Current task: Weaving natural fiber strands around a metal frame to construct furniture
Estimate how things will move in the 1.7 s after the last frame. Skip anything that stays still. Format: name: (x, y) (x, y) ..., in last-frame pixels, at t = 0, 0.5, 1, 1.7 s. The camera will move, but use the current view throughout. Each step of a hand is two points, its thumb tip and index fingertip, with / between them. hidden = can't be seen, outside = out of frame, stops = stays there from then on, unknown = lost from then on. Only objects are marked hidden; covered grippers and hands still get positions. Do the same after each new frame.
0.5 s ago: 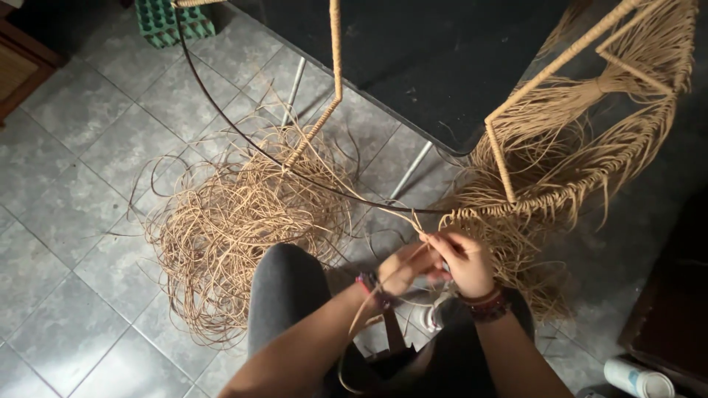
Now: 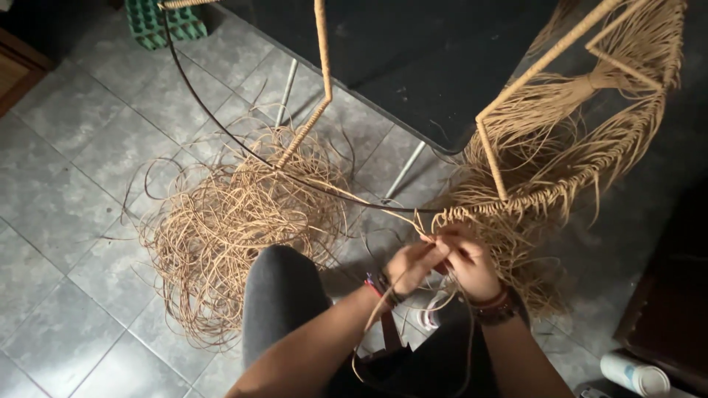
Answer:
left hand: (455, 254)/(452, 263) (433, 280)/(424, 264) (428, 264)/(410, 241) (413, 187)/(407, 187)
right hand: (436, 237)/(430, 236) (433, 239)/(429, 238) (436, 246)/(433, 243) (433, 253)/(424, 257)

